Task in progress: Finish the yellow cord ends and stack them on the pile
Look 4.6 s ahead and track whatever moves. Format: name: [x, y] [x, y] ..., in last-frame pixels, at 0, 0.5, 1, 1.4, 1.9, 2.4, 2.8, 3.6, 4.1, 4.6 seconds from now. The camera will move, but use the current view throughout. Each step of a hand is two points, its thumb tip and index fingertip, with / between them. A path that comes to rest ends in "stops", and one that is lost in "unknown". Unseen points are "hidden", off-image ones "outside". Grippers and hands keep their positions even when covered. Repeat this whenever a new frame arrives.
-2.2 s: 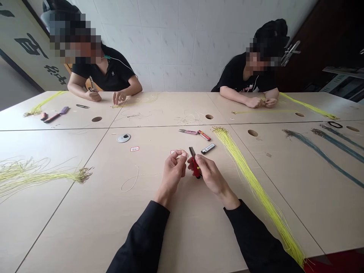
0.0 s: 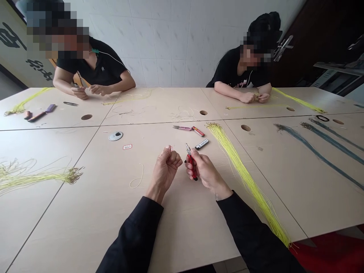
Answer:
red-handled pliers: [191, 160] [190, 161] [192, 150] [182, 142] stops
yellow and black lighter: [187, 163] [187, 163] [187, 163] [187, 163] [187, 163] [187, 163] [187, 163] [187, 163] [187, 163] [193, 151]
left hand: [171, 144]/[168, 160] [173, 148]/[174, 146] [174, 149]/[176, 153] [172, 148]/[173, 153] [176, 150]/[175, 158] [157, 148]/[160, 151] [186, 154]/[188, 157] [172, 151]/[174, 149] [184, 155]/[184, 159] [181, 152]/[181, 157]
right hand: [190, 147]/[187, 161] [189, 149]/[188, 163] [190, 143]/[186, 152] [181, 144]/[181, 144] [181, 146]/[176, 142] [190, 149]/[189, 151] [188, 151]/[188, 154] [188, 151]/[187, 154] [188, 152]/[187, 156] [190, 153]/[189, 151]

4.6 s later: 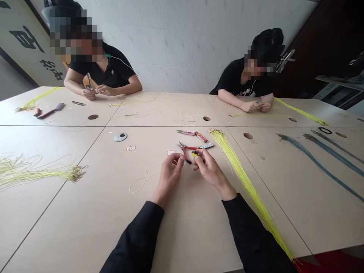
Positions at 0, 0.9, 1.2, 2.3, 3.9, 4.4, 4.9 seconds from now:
yellow and black lighter: [196, 156] [199, 159] [198, 160] [193, 162] hidden hidden [220, 208]
single yellow cord: [146, 177] [146, 178] [146, 177] [146, 178] [233, 170] hidden hidden
left hand: [185, 156]/[185, 161] [190, 160]/[189, 165] [190, 162]/[188, 166] [189, 160]/[188, 164] [217, 125]/[214, 129] [202, 119]/[202, 123] [65, 160]/[74, 160]
right hand: [193, 158]/[192, 155] [190, 157]/[191, 162] [189, 159]/[189, 162] [193, 154]/[196, 170] unknown

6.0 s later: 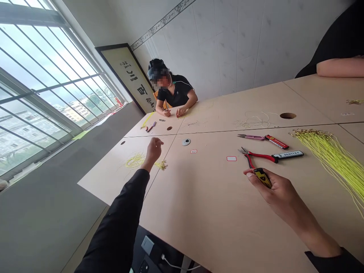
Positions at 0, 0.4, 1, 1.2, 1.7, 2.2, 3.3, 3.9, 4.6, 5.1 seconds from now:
yellow and black lighter: [263, 177] [262, 167] [275, 167] [315, 159] [293, 162] [276, 165] [268, 169] [268, 168] [266, 168] [262, 168]
single yellow cord: [149, 157] [173, 159] [186, 161] [185, 161] [199, 167] [198, 165] [198, 165] [200, 164] [203, 163] [205, 164]
left hand: [158, 141]/[161, 142] [205, 145]/[209, 137] [249, 167]/[255, 154] [235, 164]/[239, 158] [237, 154]/[241, 153] [253, 164]/[253, 168] [253, 163]/[254, 167] [254, 163]/[252, 167] [254, 163]/[254, 167] [260, 167]/[258, 171]
right hand: [247, 173]/[246, 177] [244, 164]/[243, 161] [254, 163]/[254, 167] [288, 151]/[288, 158] [273, 156]/[273, 164] [259, 161]/[261, 171] [254, 165]/[254, 170] [253, 166]/[255, 171] [267, 158]/[263, 177] [263, 161]/[273, 182]

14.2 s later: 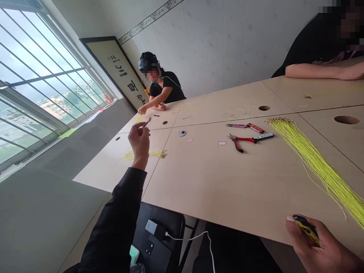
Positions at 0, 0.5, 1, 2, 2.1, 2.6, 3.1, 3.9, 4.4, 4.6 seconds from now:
red-handled pliers: [239, 140] [239, 140] [239, 140] [239, 140] [239, 140] [236, 133] [232, 130] stops
yellow and black lighter: [307, 229] [319, 224] [300, 219] [251, 147] [249, 145] [254, 147] [253, 146] [256, 142] stops
single yellow cord: [138, 144] [166, 157] [204, 175] [196, 156] [195, 155] [197, 155] [198, 153] [188, 149] stops
left hand: [146, 130]/[145, 123] [291, 218]/[304, 202] [267, 214]/[269, 197] [228, 151]/[227, 159] [223, 149]/[225, 152] [236, 143]/[239, 143] [241, 142]/[240, 153] [229, 142]/[229, 140] [242, 143]/[241, 148] [241, 143]/[241, 148]
right hand: [286, 219]/[296, 224] [310, 222]/[294, 226] [277, 210]/[277, 215] [237, 145]/[244, 156] [238, 145]/[244, 154] [243, 145]/[251, 154] [242, 146]/[251, 155] [245, 141]/[250, 150] [244, 142]/[248, 149] [244, 142]/[247, 148]

